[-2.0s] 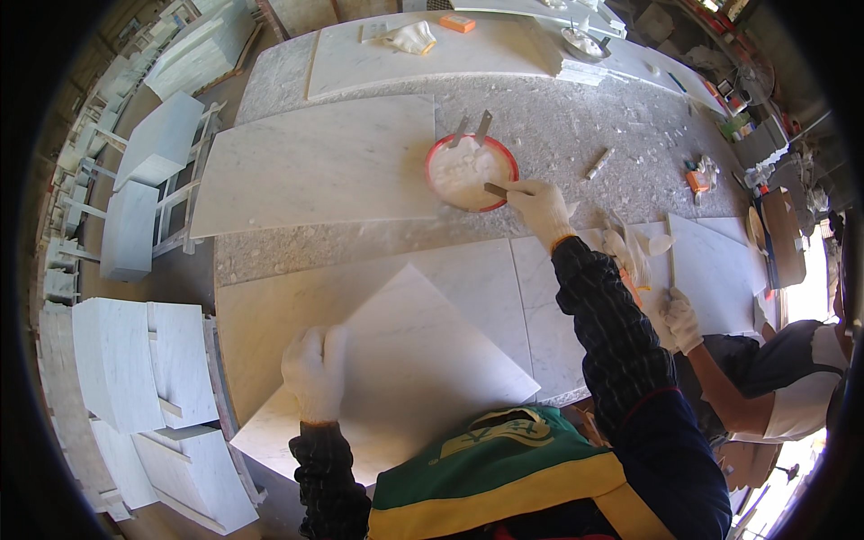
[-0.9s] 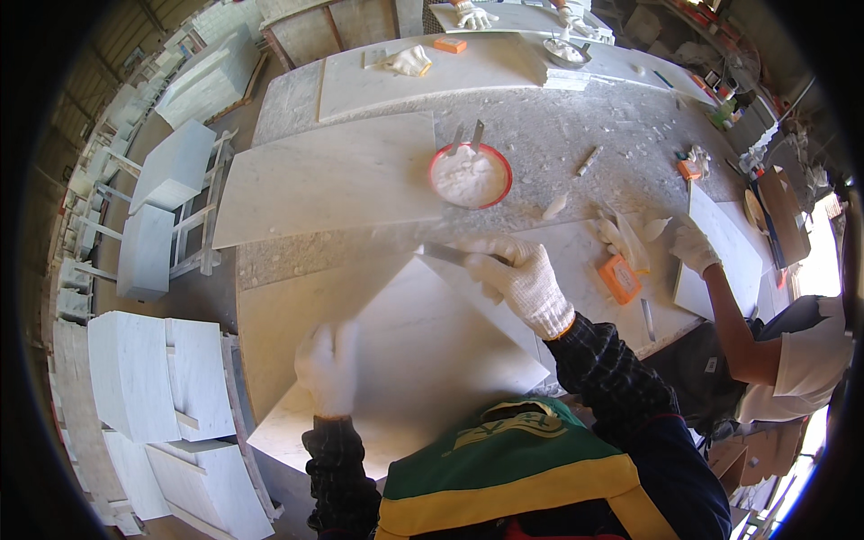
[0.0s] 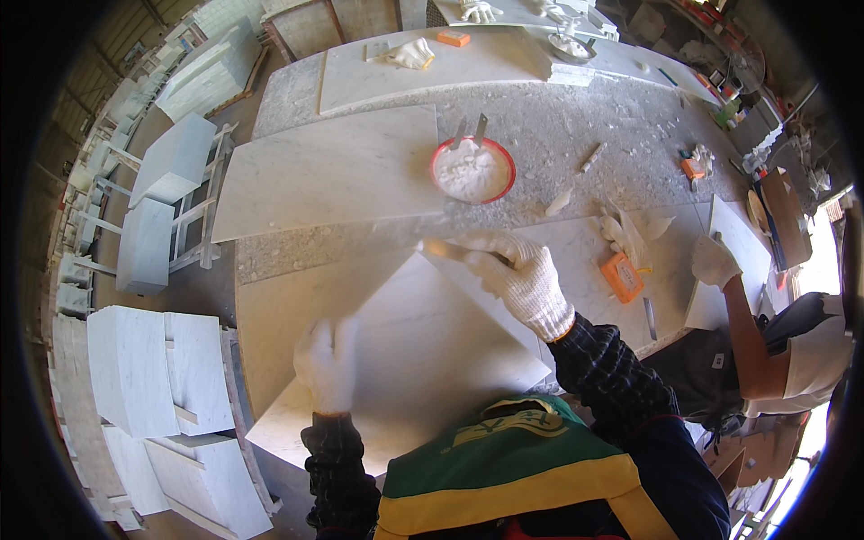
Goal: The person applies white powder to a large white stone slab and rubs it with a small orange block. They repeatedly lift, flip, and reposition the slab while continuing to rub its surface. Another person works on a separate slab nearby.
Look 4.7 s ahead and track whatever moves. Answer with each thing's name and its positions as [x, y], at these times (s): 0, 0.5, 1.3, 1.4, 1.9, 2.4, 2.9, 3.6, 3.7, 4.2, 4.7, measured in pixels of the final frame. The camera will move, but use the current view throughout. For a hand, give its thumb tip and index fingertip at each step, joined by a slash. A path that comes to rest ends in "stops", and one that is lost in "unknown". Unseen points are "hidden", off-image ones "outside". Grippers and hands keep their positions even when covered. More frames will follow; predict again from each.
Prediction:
metal powder scraper blade: [445, 250] [445, 249] [494, 207] [498, 196] stops
small white glue bottle: [559, 202] [559, 202] [559, 202] [559, 202] [559, 202] [557, 196] [548, 204] [448, 236] stops
right hand: [470, 257]/[464, 246] [470, 258]/[464, 247] [506, 213]/[501, 206] [510, 198]/[505, 195] [520, 213]/[529, 201] [539, 205]/[560, 210] [538, 214]/[538, 207] [486, 252]/[466, 237] [485, 247]/[467, 231] [475, 240]/[445, 233] [478, 238]/[454, 232]

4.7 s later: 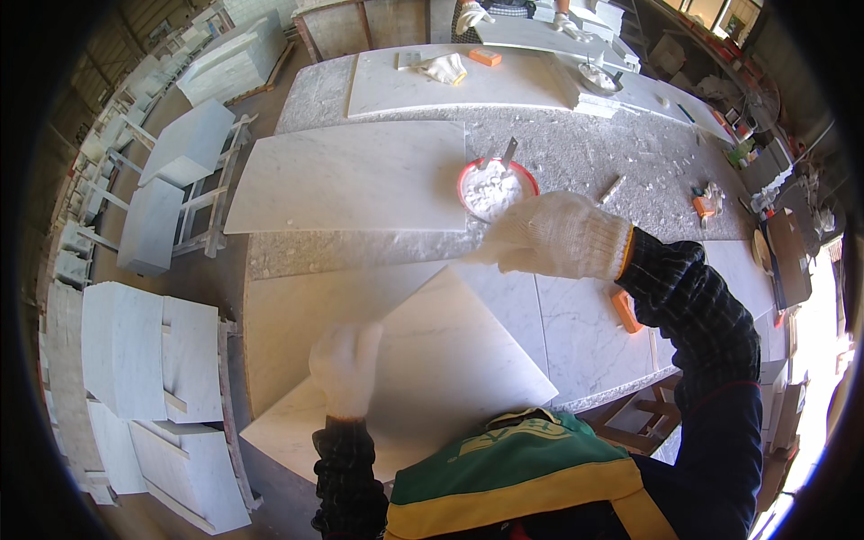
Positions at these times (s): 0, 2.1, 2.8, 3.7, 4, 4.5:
large white marble slab: [421, 371] [417, 367] [419, 368] [414, 390] [412, 395] [416, 385]
small white glue bottle: [483, 255] [571, 229] stops
left hand: [373, 329]/[362, 340] [363, 315]/[354, 321] [370, 316]/[357, 315] [324, 354]/[322, 364] [319, 358]/[321, 366] [346, 332]/[339, 339]
right hand: [506, 262]/[482, 253] [567, 225]/[569, 228] [496, 344]/[492, 332] [504, 374]/[498, 356] [502, 375]/[495, 354] [454, 305]/[446, 278]

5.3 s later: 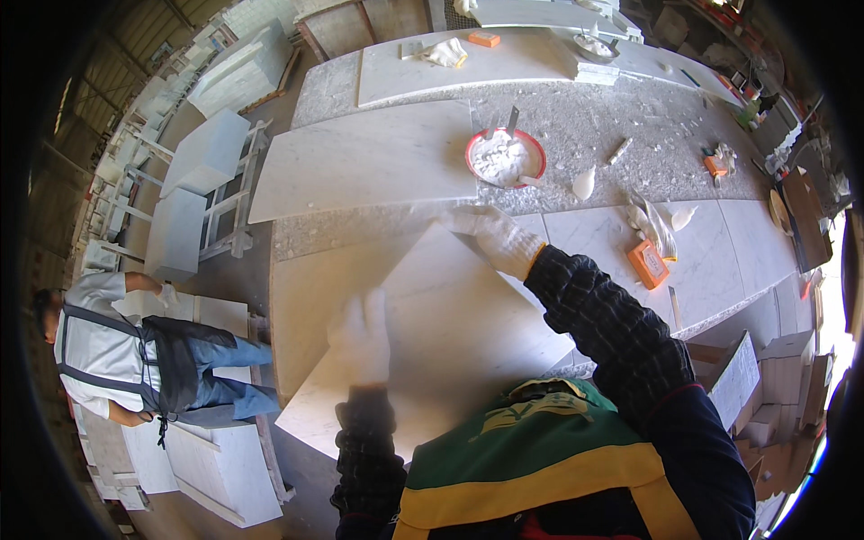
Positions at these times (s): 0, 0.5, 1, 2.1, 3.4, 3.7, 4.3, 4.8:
large white marble slab: [435, 344] [435, 344] [432, 346] [457, 359] [477, 359] [458, 349] [453, 374] [471, 374]
left hand: [377, 293]/[368, 302] [378, 294]/[370, 304] [339, 325]/[322, 311] [277, 323]/[283, 320] [352, 319]/[340, 300] [348, 323]/[337, 304] [408, 421]/[385, 401] [452, 441]/[456, 428]
right hand: [442, 221]/[434, 224] [450, 221]/[437, 219] [500, 289]/[500, 284] [595, 398]/[588, 395] [554, 429]/[561, 428] [607, 423]/[602, 415] [670, 311]/[671, 302] [666, 327]/[668, 320]

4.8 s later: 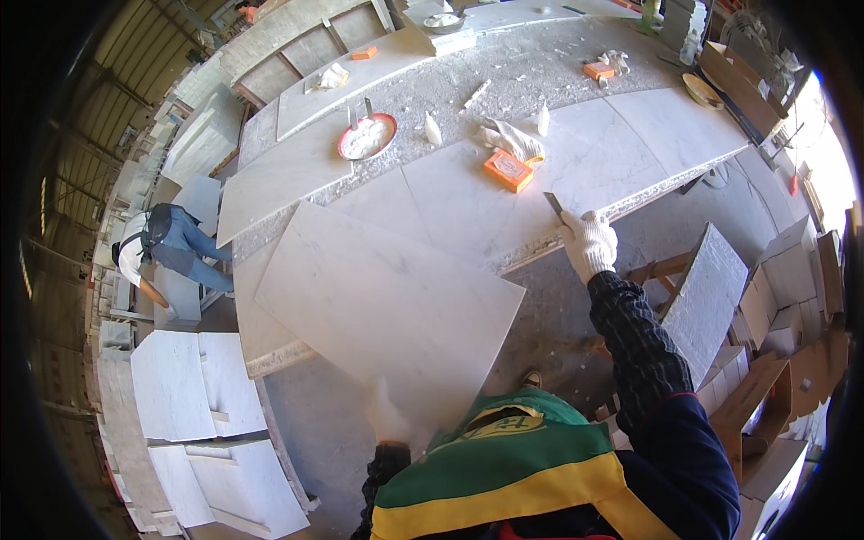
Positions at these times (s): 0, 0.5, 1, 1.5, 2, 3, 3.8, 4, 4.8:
large white marble slab: [385, 317] [382, 305] [377, 293] [361, 293] [375, 310] [391, 331] stops
thin dark steel blade: [556, 208] [556, 195] [525, 211] [481, 233] [419, 264] [492, 290] [504, 300] stops
left hand: [374, 378]/[383, 369] [364, 393]/[354, 387] [364, 268]/[345, 255] [365, 268]/[346, 254] [444, 255]/[452, 255] [410, 266]/[398, 247] stops
right hand: [564, 227]/[568, 220] [568, 208]/[569, 202] [408, 136]/[409, 131] [398, 125]/[399, 126] [463, 269]/[444, 239] [512, 291]/[500, 281] [533, 300]/[515, 295] [537, 301]/[517, 296] [533, 297]/[522, 293]

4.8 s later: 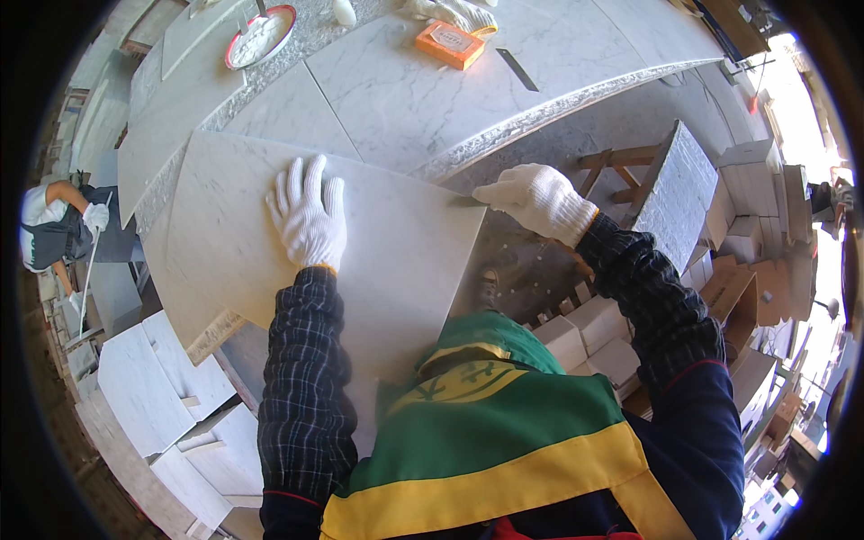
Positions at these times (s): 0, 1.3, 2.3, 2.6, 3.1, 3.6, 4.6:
large white marble slab: [331, 267] [327, 264] [319, 264] [319, 264] [319, 264] [319, 266] [327, 248]
thin dark steel blade: [466, 201] [455, 192] [458, 221] [437, 213] [446, 219] [465, 230] hidden
left hand: [335, 180]/[316, 157] [329, 178]/[312, 155] [315, 182]/[298, 160] unknown
right hand: [497, 200]/[481, 194] [477, 193]/[461, 188] [464, 215]/[446, 213] [445, 212]/[429, 207] [451, 213]/[435, 212] [480, 220]/[461, 217] [475, 286]/[475, 279]

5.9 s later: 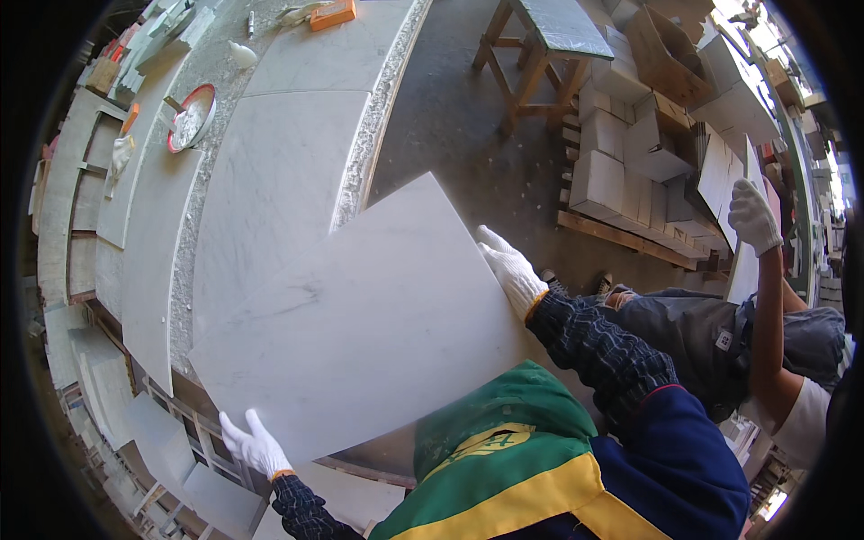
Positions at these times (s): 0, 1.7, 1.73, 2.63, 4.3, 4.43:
large white marble slab: [365, 331] [355, 313] [352, 310] [345, 313] [364, 344] [365, 343]
thin dark steel blade: hidden [501, 270] [502, 272] [494, 251] [430, 225] [413, 198]
left hand: [245, 415]/[222, 414] [280, 294]/[259, 267] [276, 296]/[256, 269] [262, 306]/[247, 284] [292, 232]/[274, 208] [292, 232]/[274, 208]
right hand: [477, 244]/[477, 232] [507, 301]/[491, 273] [509, 302]/[493, 273] [497, 283]/[481, 254] [445, 234]/[434, 220] [432, 212]/[420, 201]

